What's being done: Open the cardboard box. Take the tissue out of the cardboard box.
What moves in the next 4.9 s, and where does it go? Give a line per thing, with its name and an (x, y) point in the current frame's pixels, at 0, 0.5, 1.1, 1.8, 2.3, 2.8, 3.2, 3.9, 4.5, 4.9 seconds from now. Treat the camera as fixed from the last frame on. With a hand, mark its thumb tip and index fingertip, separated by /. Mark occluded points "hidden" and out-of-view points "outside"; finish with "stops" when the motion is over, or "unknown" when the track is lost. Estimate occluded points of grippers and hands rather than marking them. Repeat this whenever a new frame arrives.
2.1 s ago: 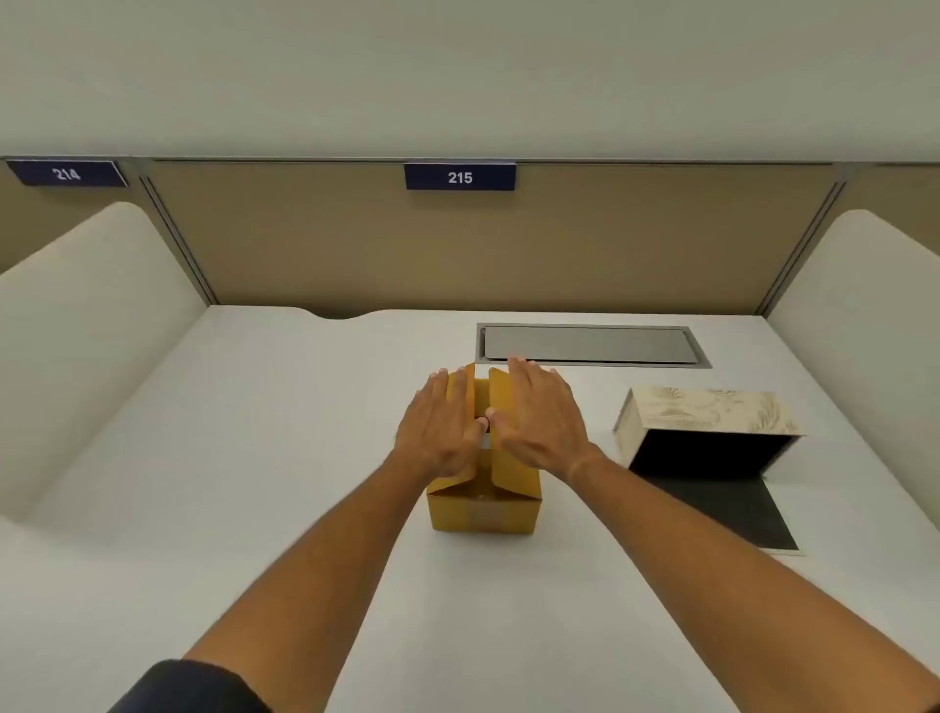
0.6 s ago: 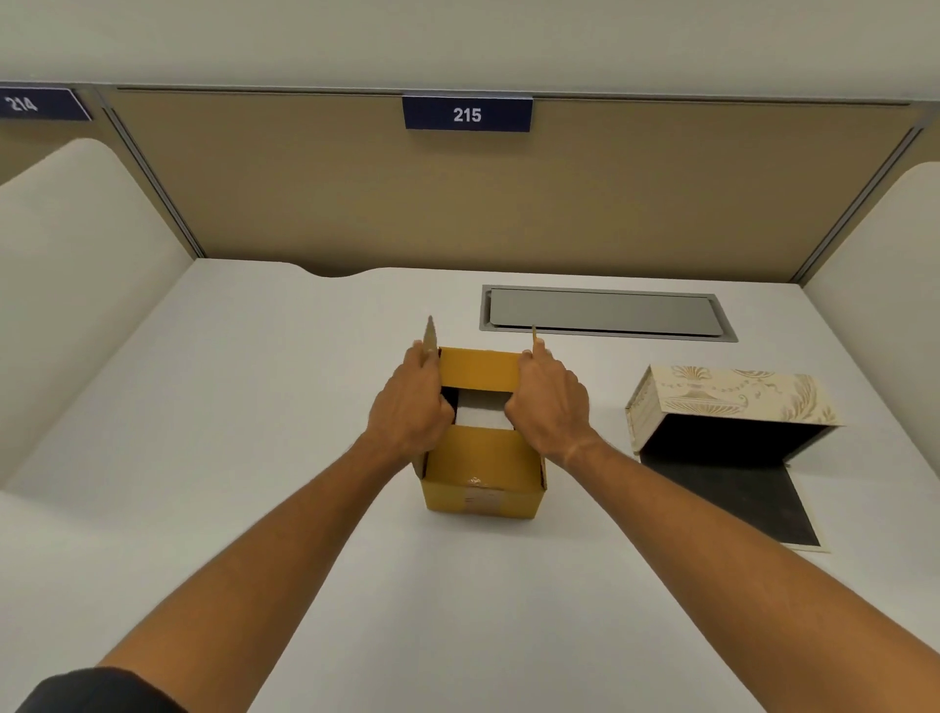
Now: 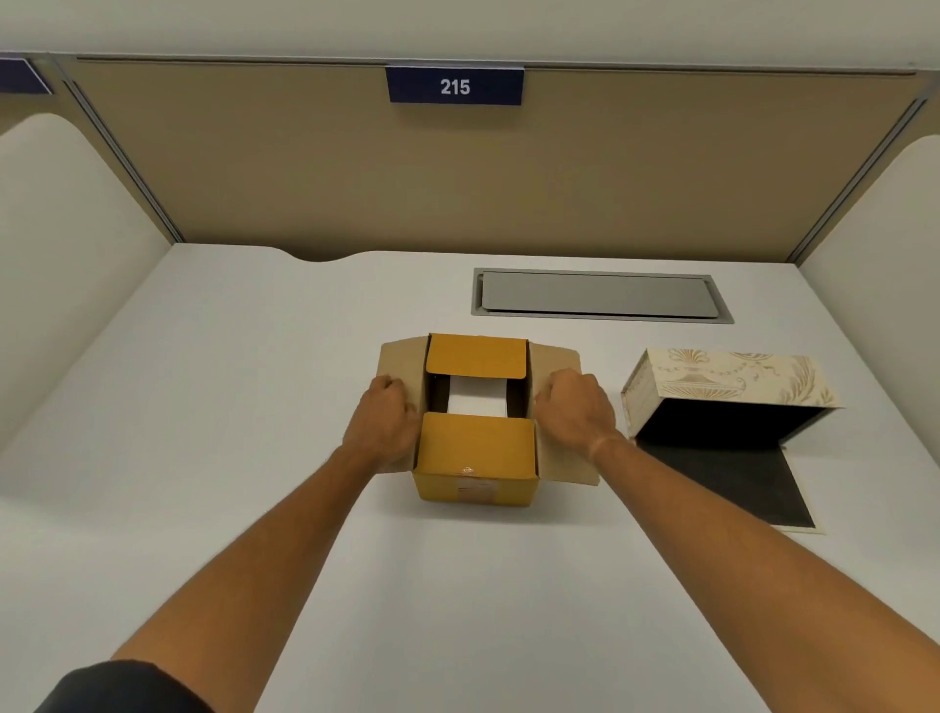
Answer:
left hand: (407, 398)/(402, 408) (420, 396)/(427, 411) (441, 392)/(440, 384) (457, 403)/(452, 428) (464, 507)/(485, 462) (466, 513)/(485, 476) (461, 505)/(479, 481) (480, 495)/(485, 455) (442, 423)/(425, 362) (442, 419)/(423, 358)
right hand: (543, 394)/(547, 410) (530, 403)/(536, 411) (501, 374)/(502, 363) (489, 333)/(492, 331) (488, 331)/(487, 307) (497, 347)/(485, 328) (499, 350)/(488, 339) (490, 347)/(488, 329) (471, 375)/(495, 358) (462, 384)/(493, 383)

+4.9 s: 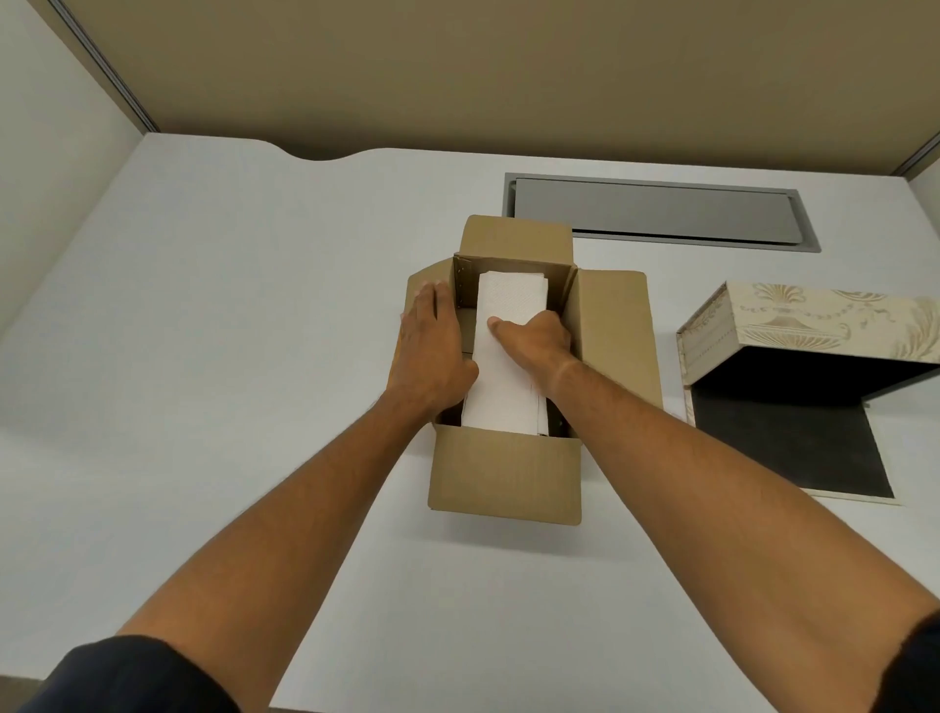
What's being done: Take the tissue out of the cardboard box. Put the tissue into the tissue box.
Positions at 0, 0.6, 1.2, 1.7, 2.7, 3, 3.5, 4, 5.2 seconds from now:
stack of white tissues: (508, 353) (500, 350) (497, 351) (498, 349) (577, 324) (630, 368) (881, 639) outside outside
left hand: (467, 358)/(447, 285) (467, 357)/(445, 282) (468, 353)/(443, 280) (463, 352)/(441, 281) (476, 300)/(468, 282) (513, 297)/(511, 320) (518, 289)/(582, 329) (717, 406)/(655, 354) (811, 456)/(811, 462)
right hand: (493, 318)/(528, 317) (487, 324)/(509, 326) (481, 321)/(506, 324) (475, 314)/(495, 316) (532, 234)/(558, 224) (577, 217)/(594, 217) (700, 252)/(689, 270) (862, 328)/(830, 344) outside

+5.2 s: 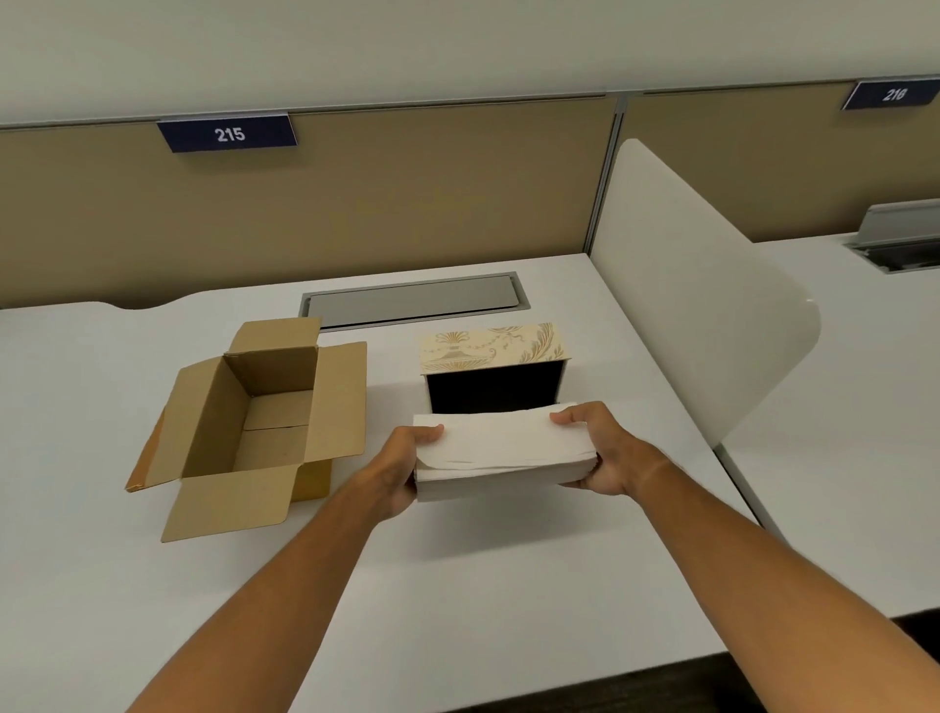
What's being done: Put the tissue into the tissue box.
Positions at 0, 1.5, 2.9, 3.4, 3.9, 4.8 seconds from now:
stack of white tissues: (504, 450) (503, 418) stops
left hand: (442, 434)/(454, 440) (449, 406)/(438, 403) (450, 405)/(424, 391) (485, 450)/(470, 376) (477, 445)/(469, 377) (409, 395)/(409, 421)
right hand: (552, 421)/(550, 430) (545, 390)/(544, 396) (542, 392)/(569, 388) (530, 448)/(513, 371) (535, 443)/(512, 382) (584, 377)/(576, 405)

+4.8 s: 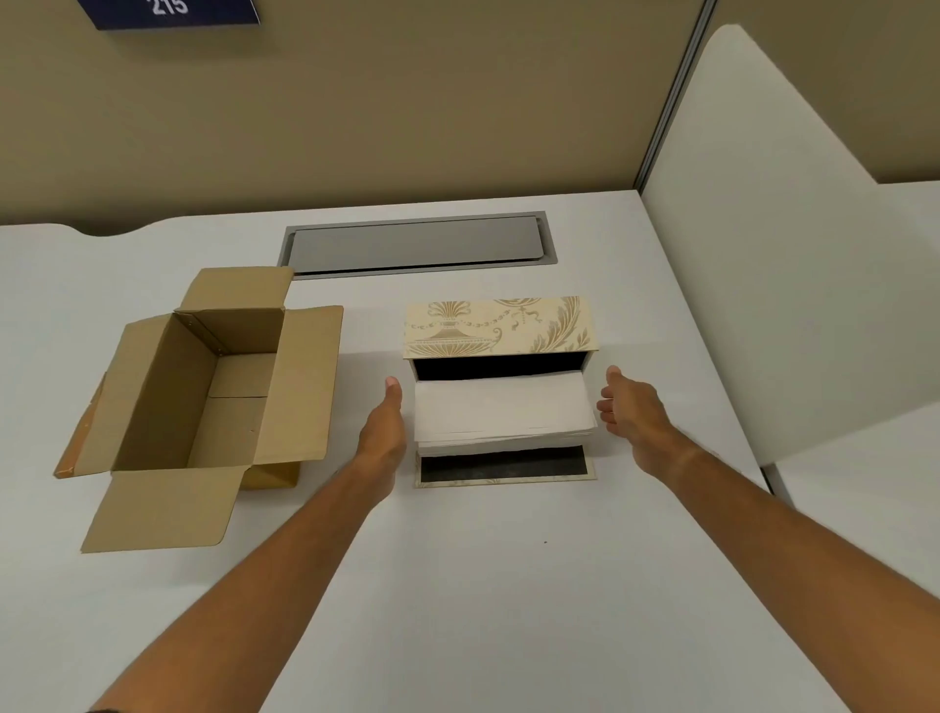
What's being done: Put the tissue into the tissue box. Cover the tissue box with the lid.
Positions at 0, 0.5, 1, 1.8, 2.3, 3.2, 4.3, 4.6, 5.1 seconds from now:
cream patterned tissue box with hinged lid: (499, 340) (499, 340) (499, 340) (499, 340) (499, 340) (499, 340) (502, 337) (503, 345) (505, 375)
left hand: (390, 381)/(394, 403) (398, 362)/(415, 385) (400, 360)/(417, 383) (413, 361)/(410, 385) (409, 355)/(412, 383) (411, 357)/(416, 385) (416, 334)/(419, 342) (416, 349)/(415, 364) (418, 378)/(417, 368)
right hand: (612, 371)/(597, 403) (596, 353)/(584, 385) (592, 354)/(592, 381) (566, 398)/(577, 397) (567, 405)/(575, 401) (564, 403)/(573, 401) (577, 321)/(578, 335) (580, 335)/(579, 333) (585, 365)/(585, 357)

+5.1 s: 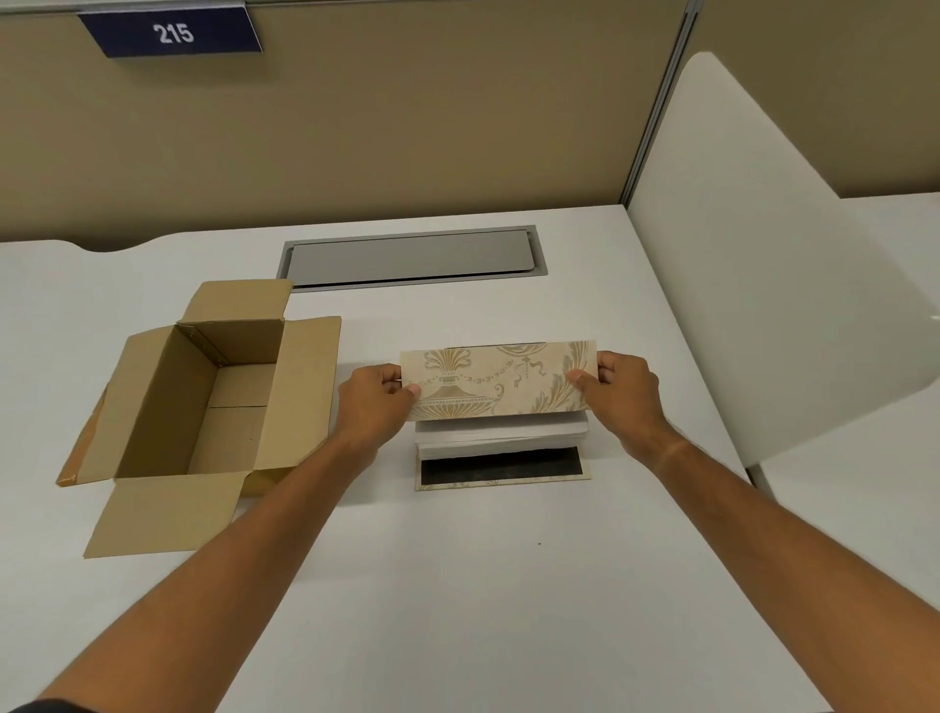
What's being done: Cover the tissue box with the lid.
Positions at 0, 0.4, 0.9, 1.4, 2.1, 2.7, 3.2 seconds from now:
cream patterned tissue box with hinged lid: (498, 381) (500, 396) (501, 412) (503, 423) stops
left hand: (414, 385)/(413, 375) (414, 412)/(412, 386) (411, 453)/(418, 419) (415, 477)/(421, 438) (414, 488)/(417, 449) stops
right hand: (574, 371)/(574, 363) (577, 399)/(577, 382) (577, 435)/(577, 416) (576, 463)/(574, 435) (579, 476)/(576, 444) stops

